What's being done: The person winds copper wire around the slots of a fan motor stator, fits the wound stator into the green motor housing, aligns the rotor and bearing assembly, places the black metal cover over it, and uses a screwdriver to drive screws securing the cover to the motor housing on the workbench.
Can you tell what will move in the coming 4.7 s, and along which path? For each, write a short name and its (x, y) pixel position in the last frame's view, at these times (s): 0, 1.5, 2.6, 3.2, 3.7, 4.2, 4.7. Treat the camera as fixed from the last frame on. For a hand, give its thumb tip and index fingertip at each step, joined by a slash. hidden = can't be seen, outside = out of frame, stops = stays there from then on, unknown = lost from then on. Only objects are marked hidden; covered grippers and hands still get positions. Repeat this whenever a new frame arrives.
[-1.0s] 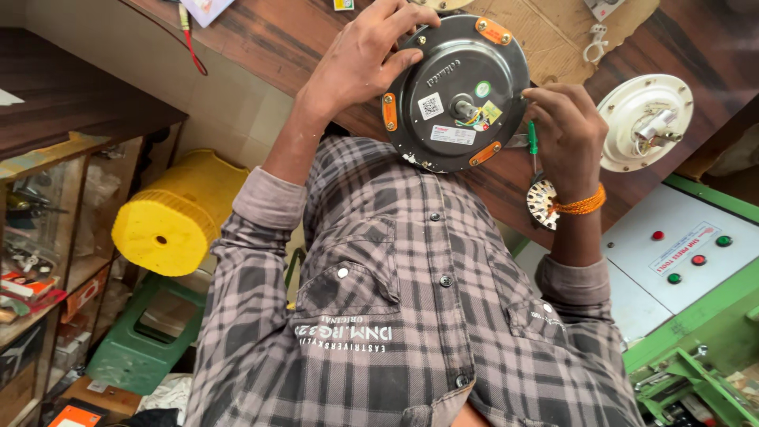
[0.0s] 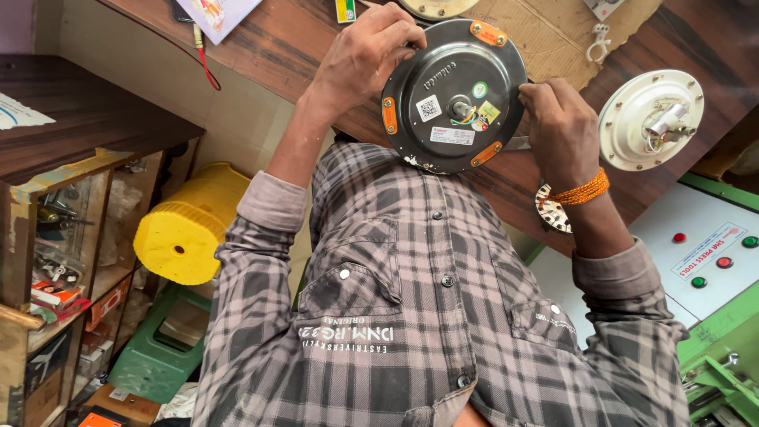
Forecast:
small metal screw: hidden hidden hidden hidden (618, 103) (575, 124) (529, 96)
left hand: (413, 53)/(416, 39) (419, 58)/(415, 46) (423, 52)/(414, 28) (419, 51)/(414, 36) (419, 51)/(411, 21) (427, 45)/(419, 36) (414, 49)/(428, 19)
right hand: (521, 99)/(526, 94) (531, 104)/(533, 99) (521, 103)/(522, 89) (516, 98)/(522, 89) (622, 102)/(637, 90) (582, 123)/(600, 121) (531, 99)/(551, 68)

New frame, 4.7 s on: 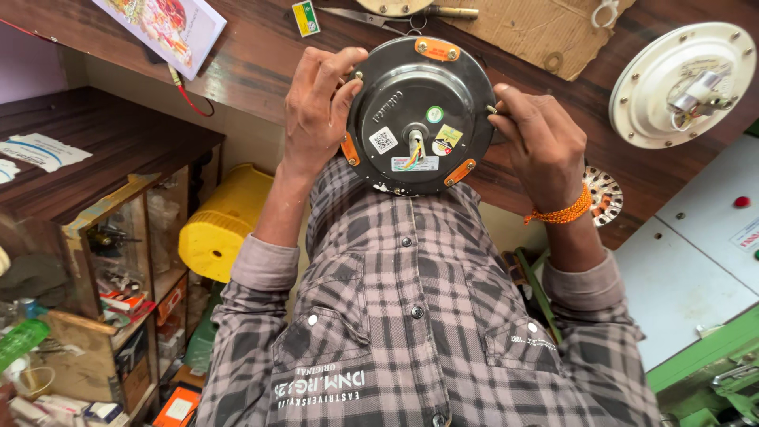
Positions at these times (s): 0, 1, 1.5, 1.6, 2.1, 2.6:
green-handled screwdriver: hidden hidden (533, 121) (533, 117) (544, 164) (511, 160)
small metal screw: (491, 110) (488, 109) (503, 92) (503, 92) (503, 92) (497, 94)
left hand: (358, 78)/(360, 51) (318, 146)/(289, 79) (288, 142)/(257, 79) (293, 139)/(262, 73) (358, 91)/(341, 64) (366, 78)/(360, 69)
right hand: (492, 114)/(505, 85) (487, 116)/(497, 110) (532, 117)/(544, 99) (537, 118)/(545, 96) (545, 143)/(610, 147) (516, 144)/(526, 142)

